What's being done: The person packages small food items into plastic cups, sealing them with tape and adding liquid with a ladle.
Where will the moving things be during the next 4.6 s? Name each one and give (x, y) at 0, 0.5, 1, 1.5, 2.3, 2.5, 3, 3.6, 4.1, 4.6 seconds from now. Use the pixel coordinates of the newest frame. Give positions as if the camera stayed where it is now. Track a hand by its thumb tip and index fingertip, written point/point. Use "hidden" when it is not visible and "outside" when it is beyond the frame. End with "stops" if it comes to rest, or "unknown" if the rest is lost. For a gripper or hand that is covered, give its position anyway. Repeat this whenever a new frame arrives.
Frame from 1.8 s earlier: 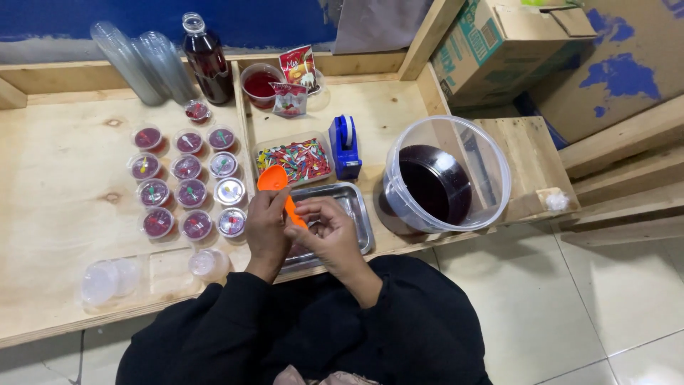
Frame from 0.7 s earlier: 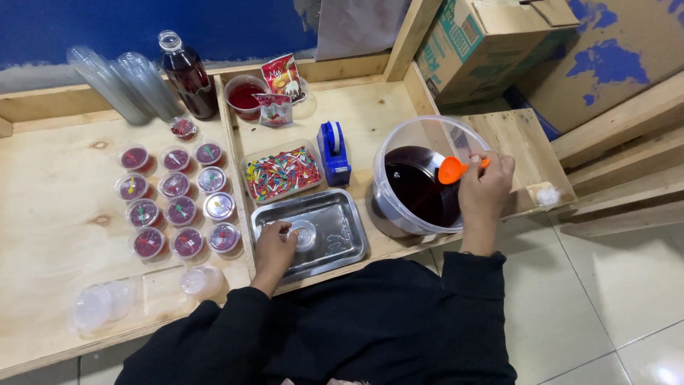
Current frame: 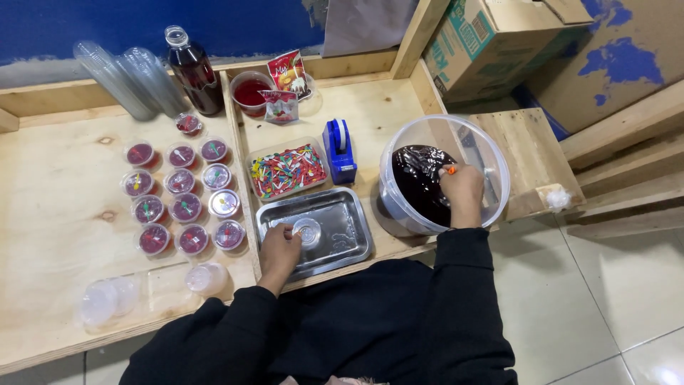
orange plastic ladle: (450, 170) (421, 175) (436, 191) (447, 174) (410, 178) (409, 174) (425, 180) (411, 179) (415, 174) (443, 172)
small clear plastic cup: (306, 232) (304, 232) (312, 235) (323, 231) (309, 239) stops
left hand: (298, 236)/(292, 231) (299, 238)/(291, 246) (302, 237)/(296, 246) (311, 238)/(310, 244) (298, 244)/(295, 253) stops
right hand: (443, 173)/(445, 167) (420, 174)/(418, 170) (440, 184)/(441, 186) (447, 174)/(447, 169) (403, 182)/(400, 179) (405, 176)/(399, 171) (429, 182)/(428, 183) (408, 175)/(407, 176) (413, 178)/(411, 169) (441, 172)/(445, 178)

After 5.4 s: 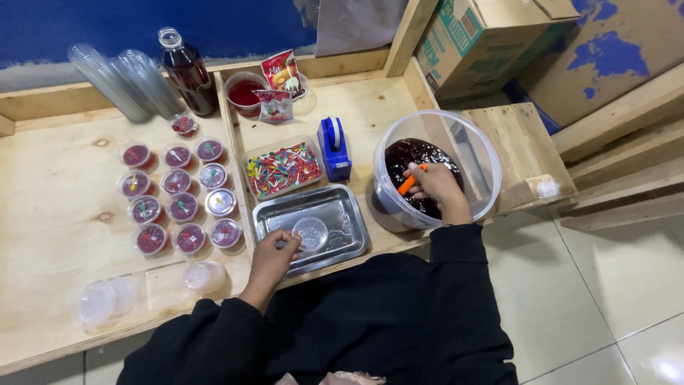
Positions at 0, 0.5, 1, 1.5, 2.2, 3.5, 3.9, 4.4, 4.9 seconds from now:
orange plastic ladle: (413, 179) (424, 173) (445, 160) (438, 162) (309, 203) (445, 162) (445, 161) (457, 155) (335, 185)
small clear plastic cup: (309, 234) (308, 232) (306, 227) (306, 220) (283, 208) (333, 237) (334, 237) (317, 222) (282, 201)
left hand: (300, 242)/(297, 250) (298, 238)/(297, 246) (294, 235)/(294, 243) (297, 226)/(293, 233) (272, 205)/(270, 207) (321, 237)/(317, 234) (322, 238)/(318, 234) (301, 226)/(303, 220) (270, 204)/(266, 204)
right hand: (413, 165)/(409, 174) (455, 149)/(438, 160) (505, 155)/(479, 158) (514, 166)/(488, 167) (344, 213)/(333, 212) (471, 158)/(461, 162) (474, 159)/(463, 162) (526, 167)/(502, 165) (397, 191)/(374, 194)

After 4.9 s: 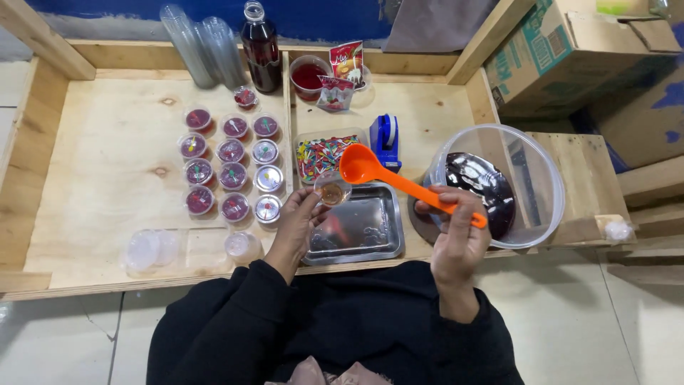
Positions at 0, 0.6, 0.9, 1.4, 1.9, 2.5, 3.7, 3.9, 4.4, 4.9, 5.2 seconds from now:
orange plastic ladle: (404, 185) (401, 182) (509, 164) (514, 186) (510, 187) (524, 182) (363, 194) (365, 194) (502, 169) (518, 191) (516, 193)
small clear plastic cup: (332, 190) (336, 190) (355, 208) (381, 243) (378, 240) (362, 217) (324, 187) (325, 186) (355, 209) (384, 245) (383, 245)
left hand: (321, 191)/(316, 190) (324, 190)/(319, 189) (343, 207)/(338, 205) (371, 240)/(366, 235) (369, 238)/(364, 232) (350, 214)/(346, 211) (313, 186)/(309, 186) (314, 185)/(310, 185) (345, 207)/(341, 204) (374, 242)/(369, 237) (375, 241)/(370, 236)
right hand: (471, 203)/(441, 202) (470, 209)/(439, 202) (576, 197)/(548, 190) (544, 188)/(534, 189) (539, 187)/(527, 190) (603, 204)/(574, 201) (395, 231)/(379, 219) (403, 225)/(383, 217) (574, 201)/(544, 191) (551, 188)/(539, 195) (551, 191)/(538, 197)

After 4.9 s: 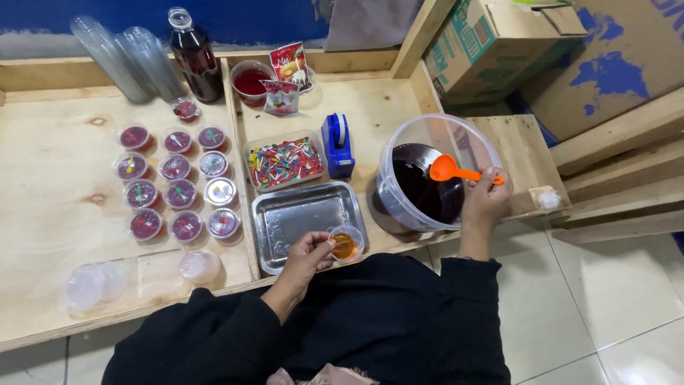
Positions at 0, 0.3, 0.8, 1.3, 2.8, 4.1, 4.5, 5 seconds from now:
orange plastic ladle: (463, 173) (462, 175) (456, 165) (344, 186) (462, 170) (402, 169) (323, 188) (332, 180)
small clear plastic cup: (345, 243) (344, 243) (317, 214) (288, 195) (341, 232) (296, 197) (282, 191) (280, 191)
left hand: (335, 241)/(330, 237) (335, 240)/(331, 236) (306, 213)/(302, 210) (277, 195)/(273, 195) (331, 232)/(327, 228) (284, 201)/(281, 198) (270, 193)/(267, 192) (269, 192)/(265, 192)
right hand: (490, 166)/(482, 175) (491, 169)/(481, 177) (522, 175)/(498, 174) (403, 192)/(379, 195) (486, 166)/(481, 174) (471, 171)/(452, 173) (368, 199)/(354, 201) (389, 192)/(370, 192)

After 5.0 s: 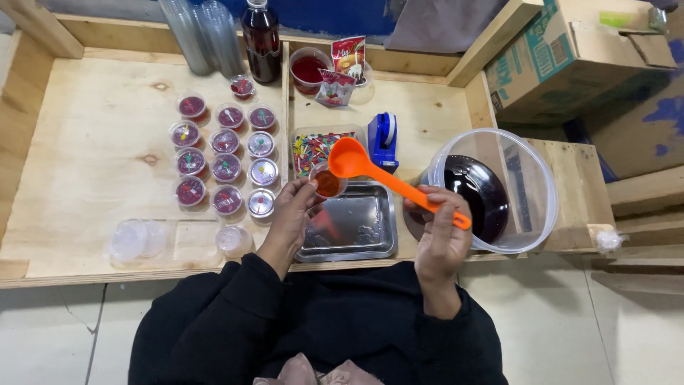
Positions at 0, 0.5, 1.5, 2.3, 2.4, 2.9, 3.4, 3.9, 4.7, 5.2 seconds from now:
orange plastic ladle: (392, 182) (536, 190) (533, 194) (408, 187) (396, 191) (385, 194) (532, 185) (515, 194) (516, 196) (528, 188)
small clear plastic cup: (327, 182) (366, 215) (370, 222) (333, 185) (331, 184) (331, 185) (350, 201) (373, 226) (373, 227) (359, 208)
left hand: (317, 181)/(311, 180) (351, 216)/(352, 210) (360, 218)/(356, 214) (322, 184)/(318, 183) (321, 183)/(316, 182) (319, 184)/(314, 183) (339, 202)/(333, 199) (363, 223)/(357, 218) (364, 224)/(358, 219) (344, 210)/(345, 204)
right hand: (452, 204)/(429, 200) (584, 206)/(569, 200) (594, 211)/(575, 207) (473, 208)/(448, 206) (450, 213)/(427, 214) (427, 219)/(410, 217) (585, 208)/(568, 205) (547, 194)/(537, 200) (551, 196)/(538, 202) (590, 211)/(574, 207)

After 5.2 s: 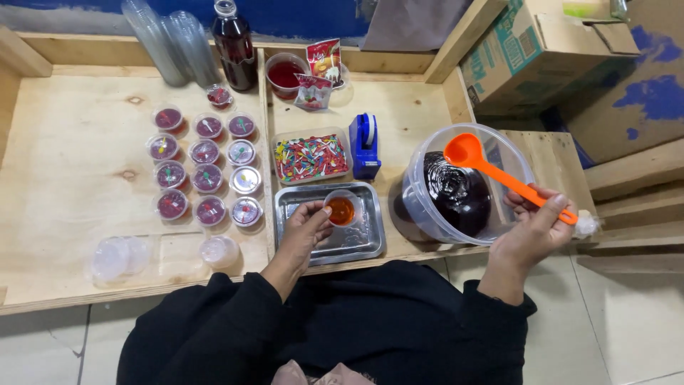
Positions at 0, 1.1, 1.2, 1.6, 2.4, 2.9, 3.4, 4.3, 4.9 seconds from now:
orange plastic ladle: (502, 176) (372, 183) (401, 171) (497, 175) (492, 185) (475, 173) (362, 190) (495, 181) (485, 188)
small clear plastic cup: (342, 209) (310, 183) (314, 185) (344, 208) (361, 225) (332, 200) (315, 186) (351, 216) (364, 232)
left hand: (327, 212)/(327, 206) (298, 185)/(293, 184) (302, 185)/(297, 185) (329, 210)/(329, 205) (352, 222)/(345, 217) (318, 203)/(317, 197) (303, 187)/(299, 186) (338, 219)/(339, 212) (356, 230)/(350, 225)
right hand: (561, 195)/(546, 192) (424, 205)/(403, 204) (462, 194)/(439, 194) (544, 185)/(532, 184) (533, 185)/(521, 188) (543, 189)/(522, 185) (397, 214)/(384, 211) (535, 186)/(525, 186) (517, 183)/(508, 187)

